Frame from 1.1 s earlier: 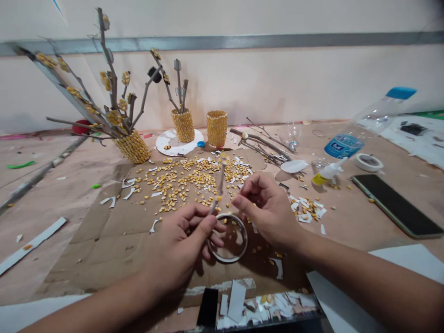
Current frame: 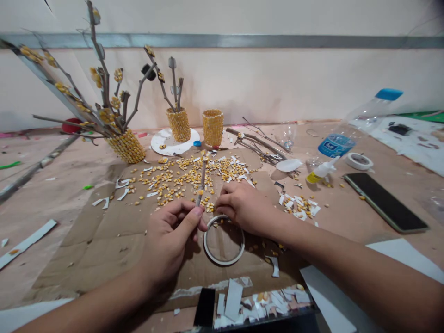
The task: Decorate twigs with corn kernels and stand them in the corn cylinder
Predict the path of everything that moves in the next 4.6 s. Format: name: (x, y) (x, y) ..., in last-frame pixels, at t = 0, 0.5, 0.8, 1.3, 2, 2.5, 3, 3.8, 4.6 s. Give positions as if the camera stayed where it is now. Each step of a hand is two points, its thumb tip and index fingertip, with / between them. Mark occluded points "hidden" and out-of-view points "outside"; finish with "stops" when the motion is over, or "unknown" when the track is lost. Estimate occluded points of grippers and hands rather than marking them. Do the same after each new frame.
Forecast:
twig with corn kernels: (201, 192) (204, 205) (215, 210) (217, 211) (218, 211) (187, 186) (187, 187) (203, 200) (213, 207)
left hand: (204, 206)/(204, 219) (209, 210)/(213, 219) (223, 220)/(221, 234) (227, 224)/(224, 239) (222, 229)/(222, 253) (196, 192)/(200, 196) (195, 196)/(200, 200) (211, 205)/(214, 211) (220, 215)/(221, 229)
right hand: (219, 207)/(217, 211) (226, 199)/(223, 204) (222, 204)/(225, 207) (221, 205)/(229, 206) (220, 211)/(219, 219) (231, 200)/(224, 203) (226, 214)/(209, 216) (225, 208)/(227, 208) (223, 207)/(228, 206)

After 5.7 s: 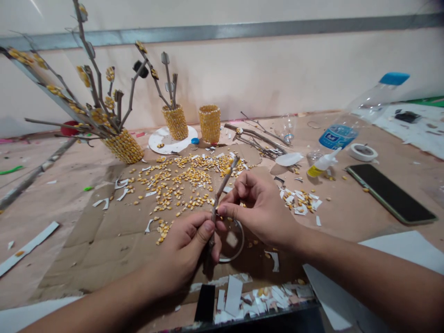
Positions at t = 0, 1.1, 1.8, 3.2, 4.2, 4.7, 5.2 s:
twig with corn kernels: (215, 205) (202, 193) (174, 189) (214, 207) (219, 210) (218, 210) (216, 204)
left hand: (217, 220)/(223, 236) (201, 210)/(212, 222) (178, 200)/(179, 206) (217, 216)/(216, 226) (222, 223)/(219, 238) (220, 226)/(221, 240) (217, 225)/(219, 226)
right hand: (213, 212)/(242, 198) (223, 197)/(229, 203) (220, 204)/(213, 207) (213, 208)/(240, 192) (219, 213)/(245, 192) (216, 215)/(248, 200) (212, 216)/(216, 209)

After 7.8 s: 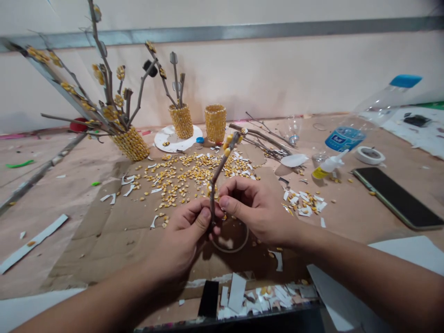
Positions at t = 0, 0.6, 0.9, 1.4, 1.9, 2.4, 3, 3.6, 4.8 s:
twig with corn kernels: (213, 187) (224, 189) (220, 190) (224, 191) (213, 183) (197, 178) (219, 187) hidden (204, 84)
left hand: (218, 208)/(220, 217) (227, 210)/(229, 222) (225, 210)/(225, 221) (229, 210)/(227, 226) (215, 203)/(214, 212) (205, 193)/(206, 208) (216, 206)/(217, 209) (175, 189)/(183, 181) (160, 180)/(168, 182)
right hand: (216, 201)/(220, 204) (223, 201)/(229, 204) (220, 203)/(224, 208) (218, 214)/(227, 214) (224, 194)/(226, 202) (229, 191)/(227, 194) (232, 170)/(231, 176) (216, 80)/(219, 88) (208, 78)/(212, 83)

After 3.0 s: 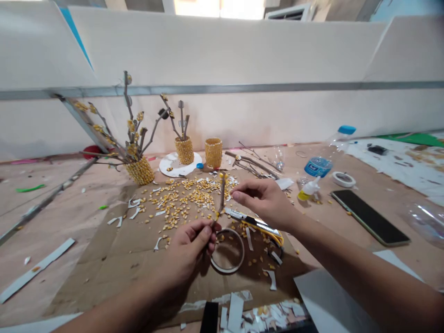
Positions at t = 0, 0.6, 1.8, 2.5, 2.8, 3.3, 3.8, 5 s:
twig with corn kernels: (221, 209) (212, 149) (210, 128) (205, 129) stops
long bare twig: hidden hidden hidden hidden hidden hidden (262, 161) (237, 165)
left hand: (218, 224)/(218, 228) (186, 210)/(190, 204) (173, 204)/(177, 205) (178, 205)/(182, 206) (181, 206)/(182, 207) (186, 209)/(185, 209) (189, 209)/(187, 211) (212, 224)/(206, 210)
right hand: (230, 194)/(229, 199) (218, 134)/(220, 138) (210, 120)/(213, 123) (207, 137)/(210, 133) (214, 134)/(217, 130) (245, 168)/(247, 164) (251, 154)/(253, 151) (234, 160)/(233, 164)

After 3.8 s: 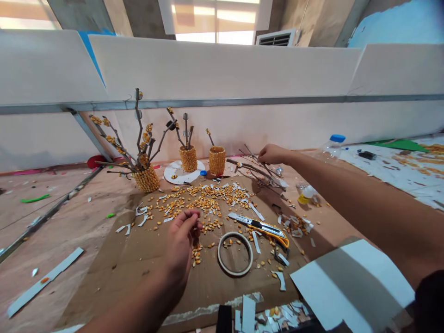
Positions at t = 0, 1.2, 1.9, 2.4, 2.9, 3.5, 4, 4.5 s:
long bare twig: (264, 167) (245, 170) (225, 184) (197, 184) (197, 186) (243, 198) (240, 226) (239, 231)
white leaf-shaped paper: (280, 183) hidden (210, 212) (222, 202) (249, 151) (248, 176) stops
left hand: (202, 213)/(198, 215) (226, 225)/(217, 213) (221, 218)/(218, 231) (203, 208)/(208, 215) (200, 209)/(204, 227) (226, 231)/(228, 246) (243, 242)/(239, 241) (244, 250)/(240, 250)
right hand: (253, 162)/(255, 158) (243, 166)/(242, 170) (218, 251)/(218, 248) (228, 225)/(229, 229) (250, 155)/(253, 151) (238, 199)/(239, 209) (240, 218)/(241, 233) (239, 230)/(243, 239)

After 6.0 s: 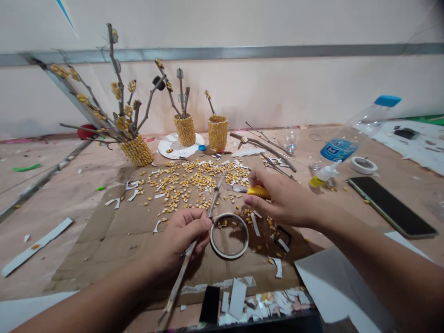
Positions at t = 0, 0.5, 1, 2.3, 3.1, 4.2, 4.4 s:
long bare twig: (196, 239) (198, 237) (200, 238) (208, 238) (219, 232) (227, 217) (229, 216)
yellow utility knife: (253, 191) (243, 195) (244, 198) (257, 192) (248, 202) (252, 193) (251, 195)
left hand: (215, 218)/(203, 236) (216, 220)/(199, 237) (219, 221)/(200, 239) (223, 226)/(201, 256) (226, 229)/(226, 245) (223, 225)/(231, 234) (223, 239)/(230, 238)
right hand: (246, 195)/(252, 190) (239, 200)/(242, 198) (238, 201)/(242, 198) (242, 195)/(247, 198) (249, 200)/(236, 199) (254, 190)/(243, 189) (253, 191)/(242, 190)

